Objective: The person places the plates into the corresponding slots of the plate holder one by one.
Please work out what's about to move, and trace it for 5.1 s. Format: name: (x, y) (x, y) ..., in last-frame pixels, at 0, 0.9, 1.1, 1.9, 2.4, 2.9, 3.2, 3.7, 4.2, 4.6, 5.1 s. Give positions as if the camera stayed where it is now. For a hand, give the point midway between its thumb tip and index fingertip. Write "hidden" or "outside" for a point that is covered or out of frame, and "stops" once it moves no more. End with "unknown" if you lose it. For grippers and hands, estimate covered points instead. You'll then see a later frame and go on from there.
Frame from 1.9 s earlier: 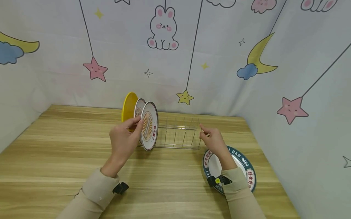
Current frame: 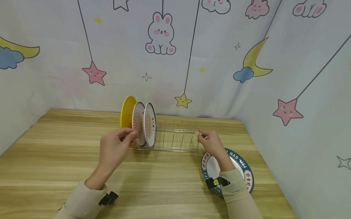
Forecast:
left hand: (134, 133) (113, 127) (116, 129) (119, 133) stops
right hand: (194, 130) (194, 131) (194, 131) (193, 131) (193, 132) (193, 131) (193, 131) (195, 131) (198, 131) (202, 138) (204, 152)

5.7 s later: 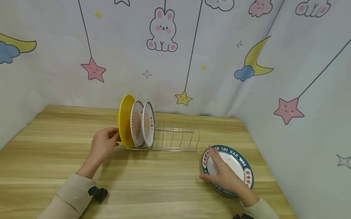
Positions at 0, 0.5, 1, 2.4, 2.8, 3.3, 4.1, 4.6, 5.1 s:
white plate with teal lettered rim: (228, 170) (228, 170) (228, 169) (224, 166) (218, 156) (218, 152) (215, 140) (211, 132) (196, 126)
right hand: (201, 159) (200, 163) (200, 164) (201, 160) (204, 154) (214, 139) (219, 130) (217, 125) (202, 119)

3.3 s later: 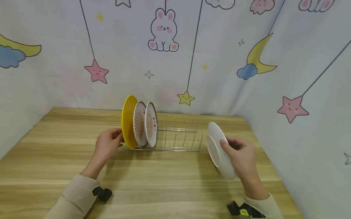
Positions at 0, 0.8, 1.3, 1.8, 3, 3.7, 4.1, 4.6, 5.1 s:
white plate with teal lettered rim: (221, 151) (218, 139) (213, 131) (197, 125) (178, 121) (171, 122) (169, 124) (166, 126) (164, 129)
right hand: (217, 139) (221, 129) (219, 124) (204, 118) (183, 114) (174, 114) (171, 114) (167, 116) (163, 119)

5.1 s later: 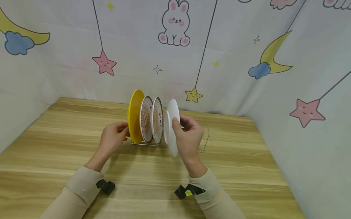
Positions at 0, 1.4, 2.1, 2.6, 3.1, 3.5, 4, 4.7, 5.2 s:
white plate with teal lettered rim: (172, 127) (166, 122) (167, 119) stops
right hand: (172, 117) (160, 120) (165, 116) (168, 116) (176, 114) (185, 116) (197, 119) (212, 124) (213, 126)

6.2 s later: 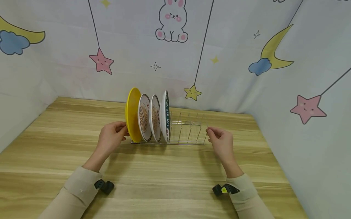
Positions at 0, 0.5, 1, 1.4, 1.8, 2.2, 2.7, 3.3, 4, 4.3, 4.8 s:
small white plate with orange sunburst pattern: (155, 118) (154, 119) (153, 119) (150, 118) (149, 118) (149, 118) (146, 118) (138, 118) (127, 118) (124, 118) (120, 118)
white plate with teal lettered rim: (166, 117) (165, 118) (164, 118) (161, 118) (160, 118) (160, 118) (158, 118) (150, 118) (141, 118) (137, 118) (134, 120)
metal wire plate rack: (170, 132) (169, 133) (169, 134) (167, 135) (166, 134) (166, 135) (164, 135) (158, 136) (151, 137) (147, 138) (144, 140)
left hand: (128, 125) (126, 125) (125, 126) (121, 132) (124, 139) (129, 145) (140, 146) (146, 149) stops
right hand: (204, 128) (202, 132) (201, 133) (199, 134) (197, 135) (197, 134) (195, 136) (186, 141) (175, 149) (170, 152) (165, 158)

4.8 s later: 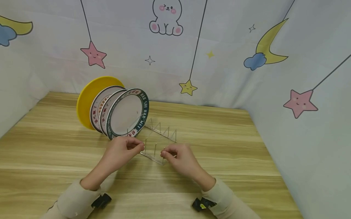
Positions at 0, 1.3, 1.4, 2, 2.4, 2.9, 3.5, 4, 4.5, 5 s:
right hand: (159, 153) (155, 160) (154, 160) (153, 162) (153, 161) (155, 161) (179, 132) (172, 139) (170, 139) (170, 142)

